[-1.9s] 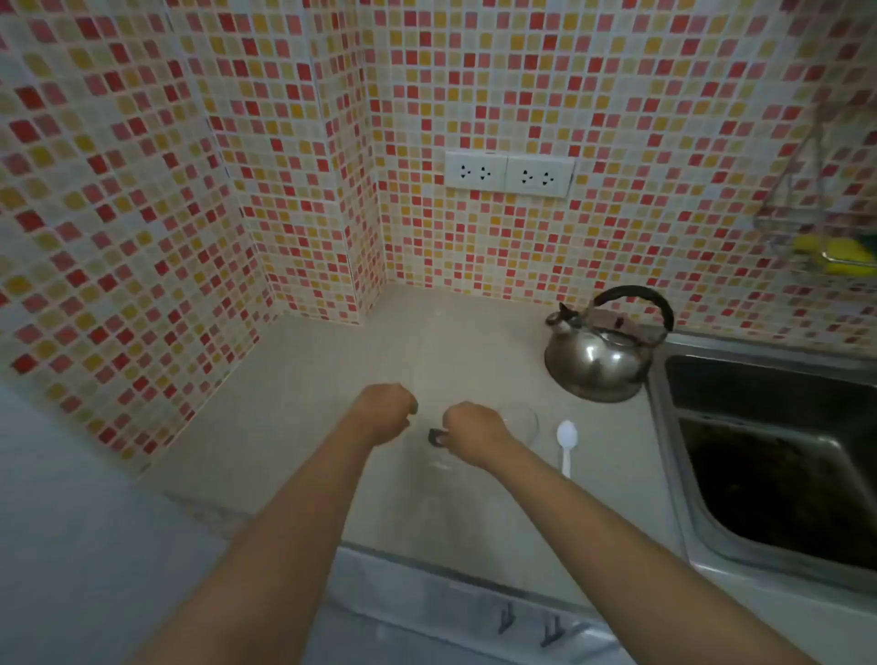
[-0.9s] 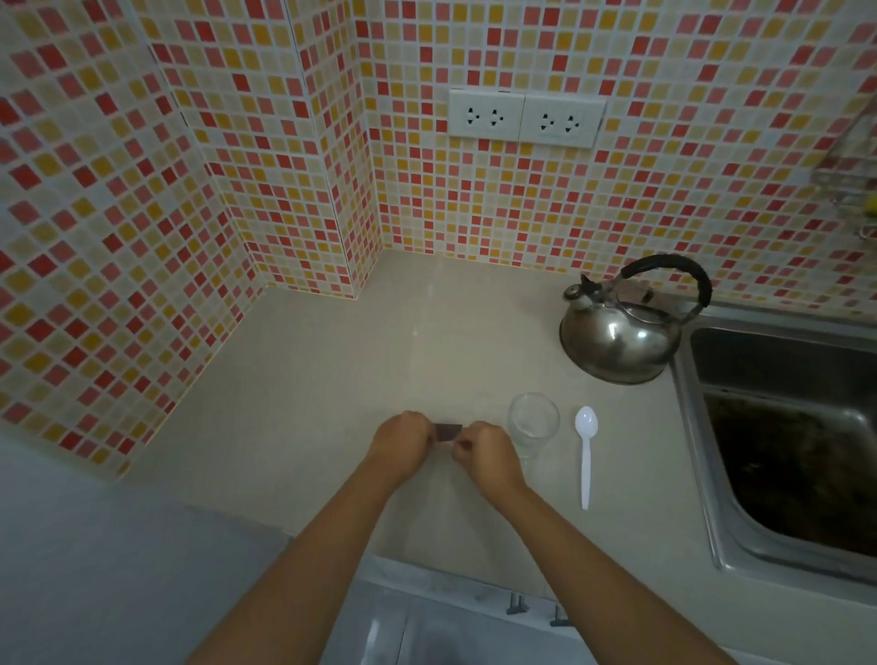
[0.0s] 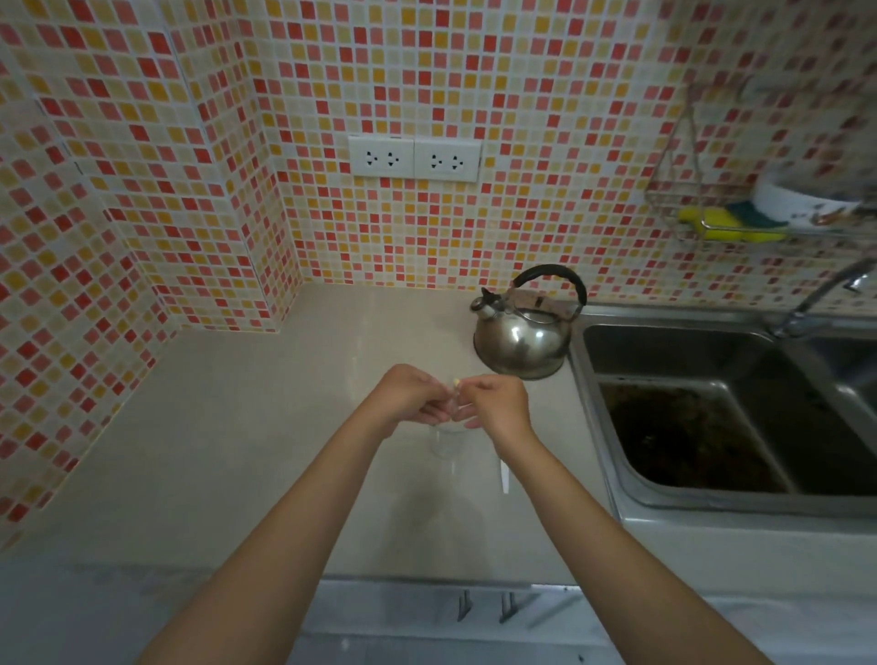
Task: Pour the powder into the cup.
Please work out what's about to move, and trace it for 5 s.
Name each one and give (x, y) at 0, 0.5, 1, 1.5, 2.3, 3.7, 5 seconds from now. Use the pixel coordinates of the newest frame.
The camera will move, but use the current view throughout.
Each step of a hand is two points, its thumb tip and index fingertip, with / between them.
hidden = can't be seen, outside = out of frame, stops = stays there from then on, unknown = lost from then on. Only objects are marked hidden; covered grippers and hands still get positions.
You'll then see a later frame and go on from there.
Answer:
small clear plastic powder bag: (451, 407) (460, 415) (450, 416) (452, 410) (466, 385) (424, 382) (435, 391)
white plastic spoon: (504, 473) (504, 473) (504, 473) (504, 473) (504, 473) (502, 445) (502, 411)
left hand: (447, 396)/(450, 403) (472, 406)/(471, 407) (466, 396)/(460, 398) (463, 393)/(461, 395) (468, 387)/(476, 363) (446, 398)/(432, 361) (434, 413)/(442, 378)
right hand: (461, 387)/(455, 395) (468, 390)/(471, 398) (465, 386)/(461, 393) (459, 383)/(458, 392) (484, 381)/(483, 395) (498, 457)/(513, 461) (527, 426)/(515, 426)

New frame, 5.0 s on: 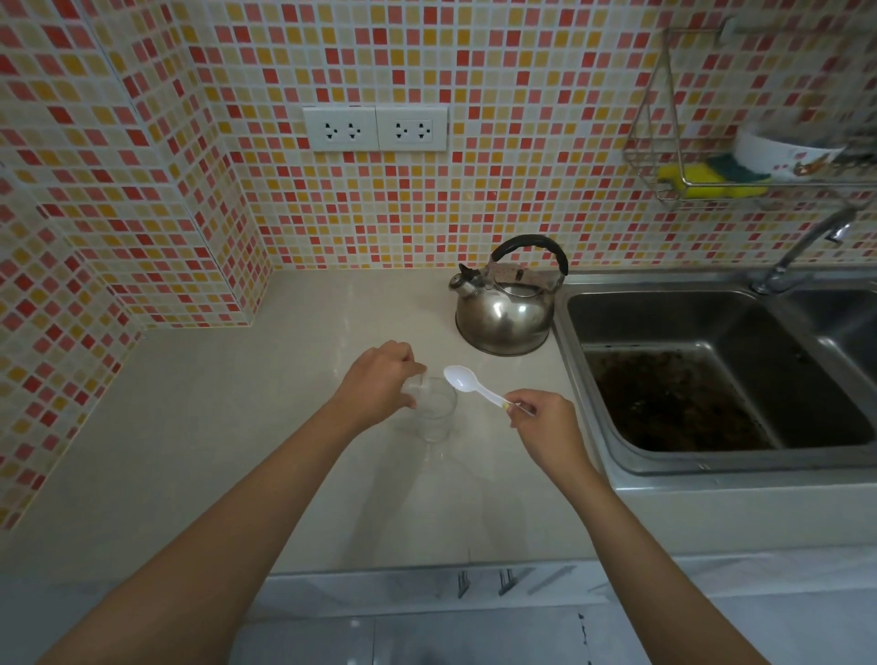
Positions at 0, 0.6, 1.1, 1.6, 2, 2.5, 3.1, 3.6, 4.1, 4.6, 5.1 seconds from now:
small clear plastic powder bag: (417, 377) (443, 394) (447, 392) (445, 390) (441, 388) (406, 385) (398, 383) (398, 383) (403, 364) (429, 370) (433, 383)
white plastic spoon: (486, 392) (473, 401) (473, 405) (476, 407) (477, 406) (497, 422) (497, 429) (500, 427) (502, 436) stops
left hand: (417, 399)/(423, 362) (419, 384)/(427, 383) (419, 382)/(427, 378) (412, 380)/(420, 376) (410, 379)/(421, 376) (393, 389)/(409, 361) (395, 399)/(401, 361) (398, 398)/(402, 360) (421, 379)/(409, 340) (422, 363)/(423, 356) (423, 367)/(428, 368)
right hand: (513, 406)/(501, 407) (506, 410)/(497, 406) (505, 414)/(499, 400) (506, 418)/(502, 403) (510, 419)/(506, 415) (502, 440)/(510, 448) (491, 444)/(497, 444) (491, 448)/(500, 444) (469, 369)/(473, 377) (441, 363)/(440, 364) (446, 367)/(444, 365)

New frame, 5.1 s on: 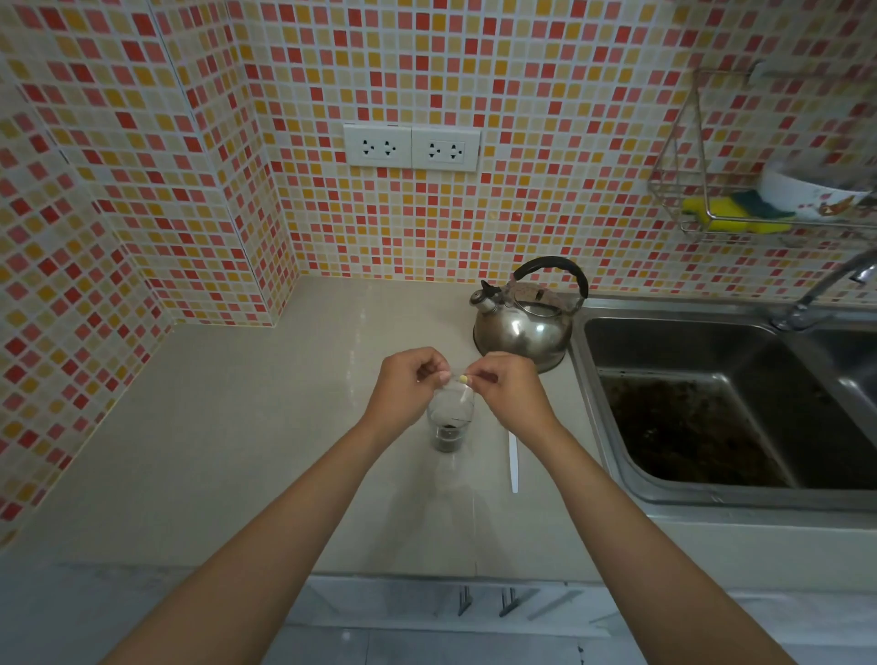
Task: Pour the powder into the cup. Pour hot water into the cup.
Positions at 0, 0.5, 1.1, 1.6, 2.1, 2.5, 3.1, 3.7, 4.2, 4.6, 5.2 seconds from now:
small clear plastic powder bag: (452, 394) (455, 385) (473, 393) (389, 412) (379, 441) (384, 443) stops
steel kettle with black handle: (523, 326) (523, 326) (523, 326) (523, 326) (523, 326) (523, 326) (523, 326) (523, 329) (532, 319) (556, 353) (556, 417)
left hand: (444, 378)/(448, 378) (454, 379)/(455, 371) (456, 400)/(455, 394) (368, 418)/(370, 404) (367, 445)/(367, 434) (370, 446)/(374, 437) (441, 319)/(442, 309) (484, 291)/(484, 280) (482, 281)/(484, 267) (481, 316)/(481, 299) (470, 383)/(471, 358)
right hand: (466, 379)/(463, 377) (470, 373)/(467, 377) (494, 378)/(491, 389) (410, 416)/(400, 408) (401, 444)/(394, 444) (406, 452)/(402, 440) (514, 353)/(530, 335) (530, 280)/(525, 261) (535, 265)/(526, 248) (534, 289)/(516, 267) (509, 350)/(491, 333)

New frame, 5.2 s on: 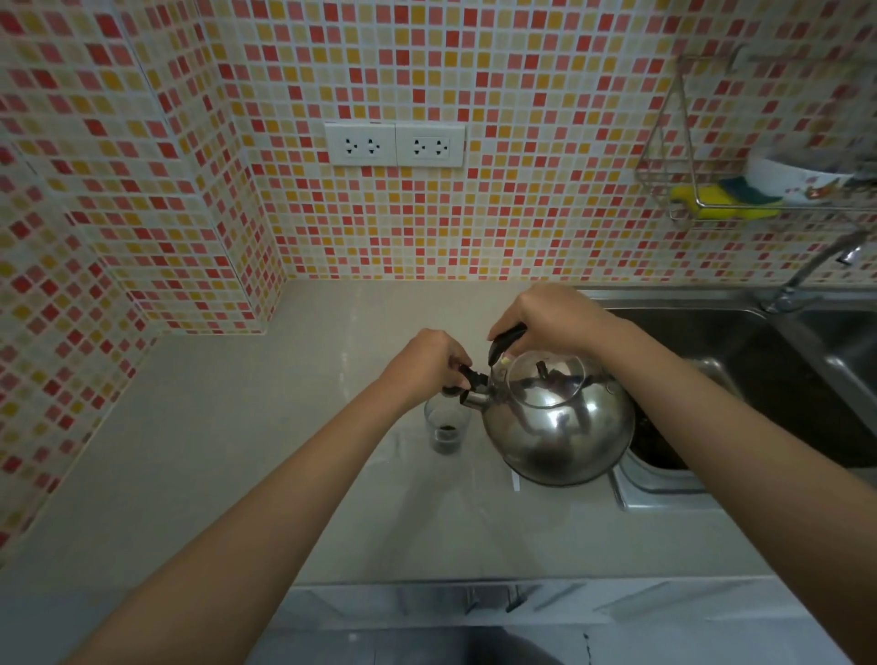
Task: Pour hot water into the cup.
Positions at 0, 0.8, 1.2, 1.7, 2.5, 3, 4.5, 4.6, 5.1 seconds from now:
right hand: (506, 349)/(486, 333) (496, 350)/(477, 338) (492, 349)/(474, 336) stops

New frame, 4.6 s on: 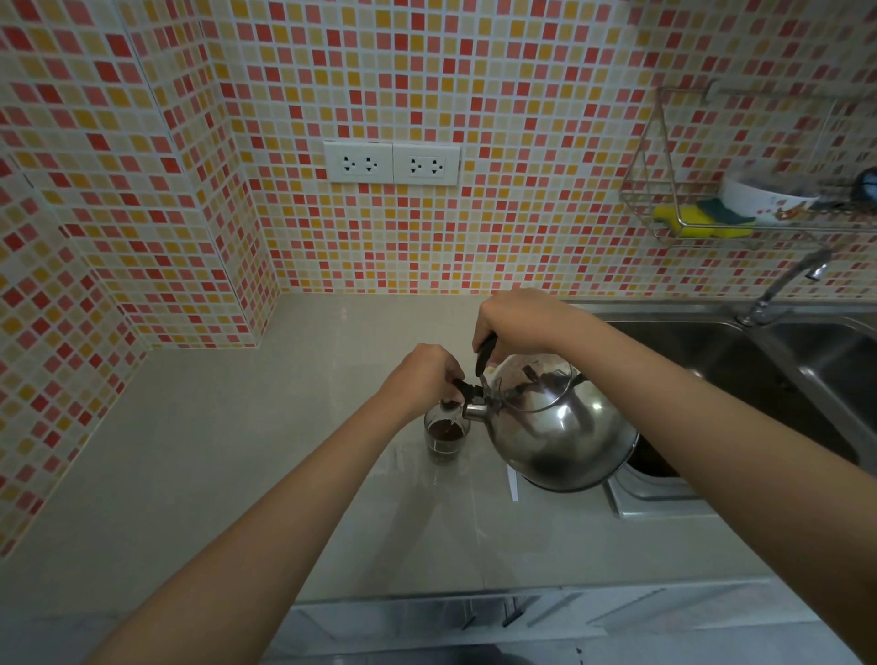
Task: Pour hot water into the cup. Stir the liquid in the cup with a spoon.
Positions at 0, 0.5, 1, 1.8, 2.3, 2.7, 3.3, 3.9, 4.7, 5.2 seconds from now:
white plastic spoon: (513, 485) (513, 485) (513, 485) (513, 485) (513, 485) (513, 485) (513, 485) (510, 450) (454, 416) (460, 421)
steel kettle with black handle: (560, 420) (557, 422) (548, 400) (515, 336) (509, 324) stops
left hand: (458, 396)/(459, 373) (458, 396)/(457, 372) (462, 367)/(459, 347) (470, 304)/(466, 295) (470, 292)/(467, 288) (467, 295)/(460, 287) (453, 384)/(440, 358) (455, 459)/(440, 409) stops
right hand: (488, 357)/(475, 347) (487, 359)/(474, 348) (517, 331)/(508, 324) (530, 287)/(513, 279) (525, 279)/(508, 270) (520, 278)/(506, 272) (497, 365)/(501, 354) (513, 475)/(521, 481) (456, 405)/(451, 407) (459, 405)/(455, 419)

